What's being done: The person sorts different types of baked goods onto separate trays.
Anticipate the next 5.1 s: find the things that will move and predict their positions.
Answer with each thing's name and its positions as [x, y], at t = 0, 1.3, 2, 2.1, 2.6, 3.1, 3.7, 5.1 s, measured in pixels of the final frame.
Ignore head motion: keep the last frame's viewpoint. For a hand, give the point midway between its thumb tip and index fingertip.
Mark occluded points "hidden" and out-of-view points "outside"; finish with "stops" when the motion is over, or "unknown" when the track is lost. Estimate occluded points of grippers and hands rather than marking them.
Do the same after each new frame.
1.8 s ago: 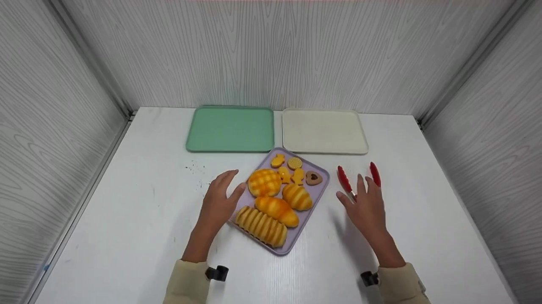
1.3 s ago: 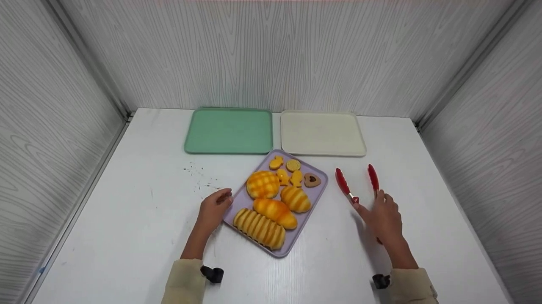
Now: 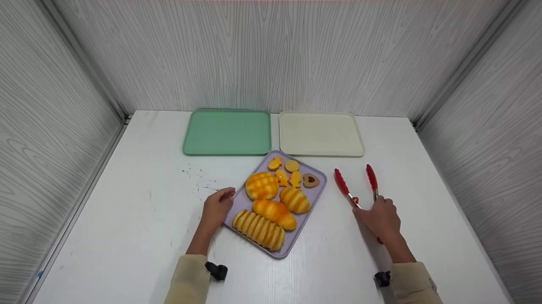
red-tipped metal tongs: [364, 198] [339, 196] [335, 193] [334, 193] [334, 193] [331, 184] [300, 168] [274, 155]
brown heart-shaped cookie: [311, 181] [311, 181] [311, 181] [311, 181] [311, 180] [307, 166] [278, 153] [261, 146]
right hand: [362, 201] [343, 196] [339, 192] [339, 193] [339, 193] [334, 184] [305, 167] [279, 155]

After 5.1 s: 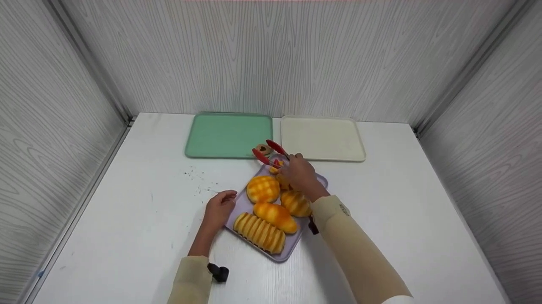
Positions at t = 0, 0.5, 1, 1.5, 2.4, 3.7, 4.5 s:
red-tipped metal tongs: [276, 159] [289, 165] [311, 182] [322, 189] [326, 191] [326, 192] [305, 172]
yellow fish-shaped cookie: [296, 182] [296, 182] [296, 182] [296, 182] [296, 182] [298, 177] [282, 158]
right hand: [280, 159] [294, 165] [315, 183] [326, 191] [331, 191] [329, 192] [309, 173]

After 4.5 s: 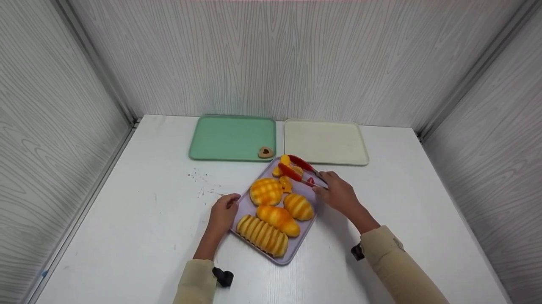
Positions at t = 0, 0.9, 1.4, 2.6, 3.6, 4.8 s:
red-tipped metal tongs: [308, 176] [273, 161] [266, 161] [275, 165] [319, 190] [317, 188]
yellow fish-shaped cookie: [285, 160] [255, 148] [248, 148] stops
right hand: [312, 176] [277, 161] [269, 161] [278, 164] [321, 191] [319, 190]

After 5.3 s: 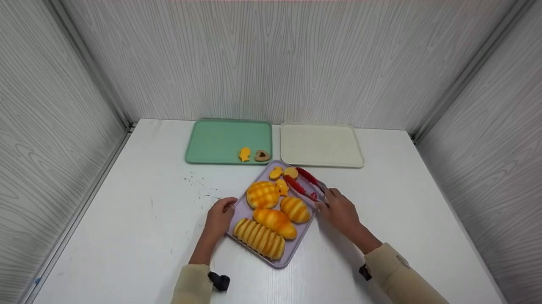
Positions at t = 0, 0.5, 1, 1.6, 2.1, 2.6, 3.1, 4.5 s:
red-tipped metal tongs: [313, 189] [291, 178] [262, 167] [244, 163] [244, 162] [265, 167] [291, 175] [312, 188]
round yellow cookie: [290, 173] [269, 161] [243, 153] [226, 153] stops
right hand: [315, 192] [294, 180] [266, 169] [247, 165] [247, 163] [267, 168] [295, 177] [314, 190]

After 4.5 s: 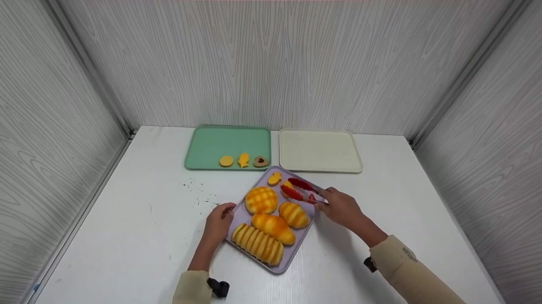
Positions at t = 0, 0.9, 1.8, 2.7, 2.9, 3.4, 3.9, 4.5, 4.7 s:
red-tipped metal tongs: [310, 193] [313, 195] [302, 181] [277, 155] [277, 154] [278, 154] [299, 170] [302, 188] [300, 189]
yellow fish-shaped cookie: [286, 186] [290, 184] [280, 169] [264, 145] [263, 146] stops
right hand: [312, 196] [315, 198] [304, 184] [280, 159] [278, 158] [281, 158] [300, 173] [306, 189] [304, 188]

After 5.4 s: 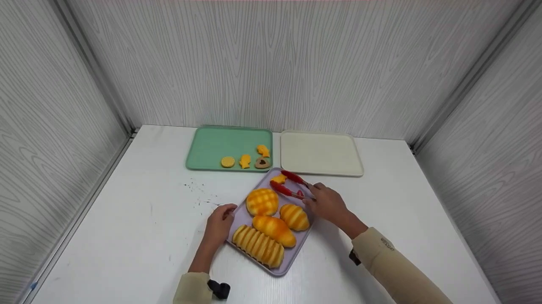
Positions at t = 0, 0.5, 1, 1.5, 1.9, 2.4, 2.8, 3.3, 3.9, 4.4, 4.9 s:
red-tipped metal tongs: [300, 188] [299, 188] [282, 172] [259, 155] [253, 154] [274, 159] [299, 178] [324, 216] [328, 233] [326, 233] [330, 229]
yellow fish-shaped cookie: [279, 179] [279, 178] [264, 161] [246, 145] stops
right hand: [302, 189] [301, 188] [284, 172] [261, 158] [255, 157] [278, 161] [301, 182] [326, 216] [331, 234] [328, 234] [332, 230]

